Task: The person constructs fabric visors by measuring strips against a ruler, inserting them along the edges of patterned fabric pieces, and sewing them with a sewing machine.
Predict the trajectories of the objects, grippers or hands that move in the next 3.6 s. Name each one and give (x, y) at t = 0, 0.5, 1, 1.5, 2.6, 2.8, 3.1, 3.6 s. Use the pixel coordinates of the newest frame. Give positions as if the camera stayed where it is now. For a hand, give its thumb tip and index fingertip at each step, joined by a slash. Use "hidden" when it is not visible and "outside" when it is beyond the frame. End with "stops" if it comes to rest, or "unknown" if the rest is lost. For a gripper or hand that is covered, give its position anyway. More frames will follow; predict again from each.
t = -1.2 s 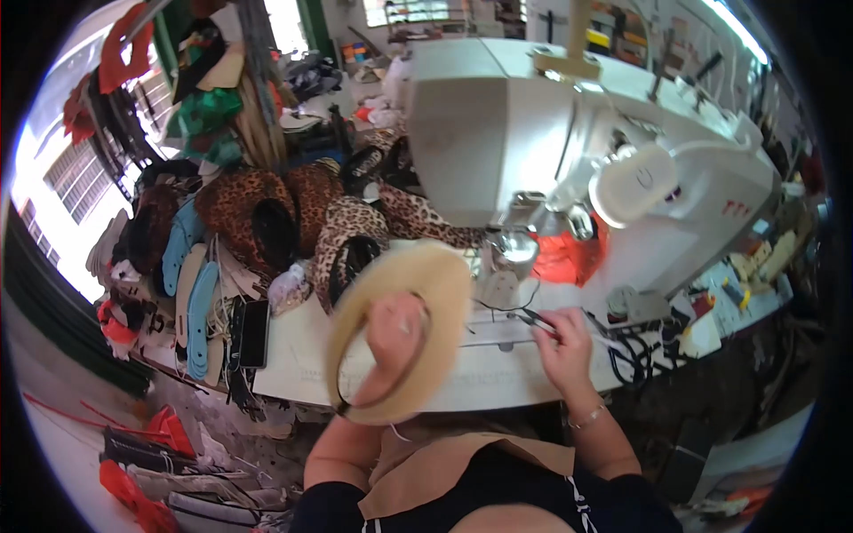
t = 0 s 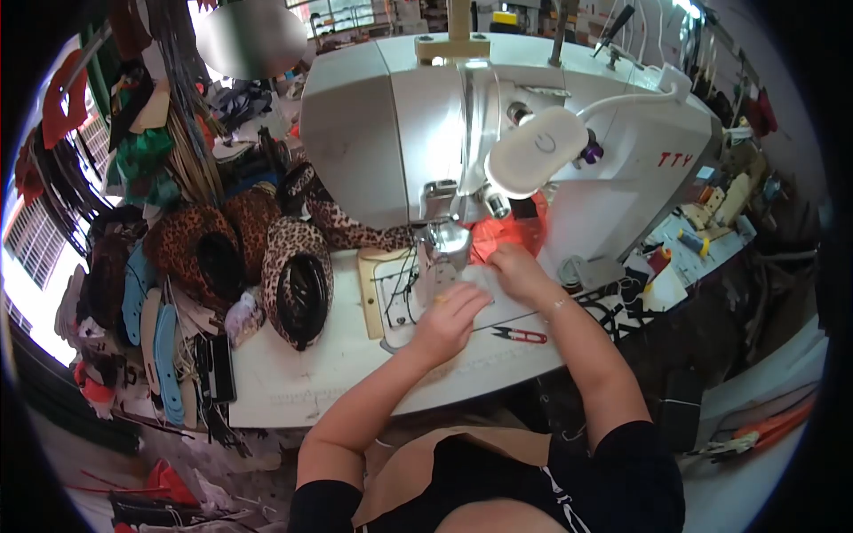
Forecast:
thin black strip: hidden (501, 358) (454, 381) (442, 372) (456, 365) (456, 365) (450, 367) (495, 325)
left hand: (472, 306)/(484, 293) (479, 364)/(477, 361) (448, 388)/(443, 384) (443, 408)/(431, 383) (445, 411)/(431, 373) (446, 411)/(430, 373) (430, 395)/(410, 361) (305, 359)/(298, 353)
right hand: (497, 268)/(492, 266) (522, 347)/(515, 330) (464, 385)/(461, 378) (451, 373)/(453, 370) (476, 364)/(477, 360) (476, 365)/(476, 361) (476, 365)/(475, 362) (519, 330)/(519, 327)

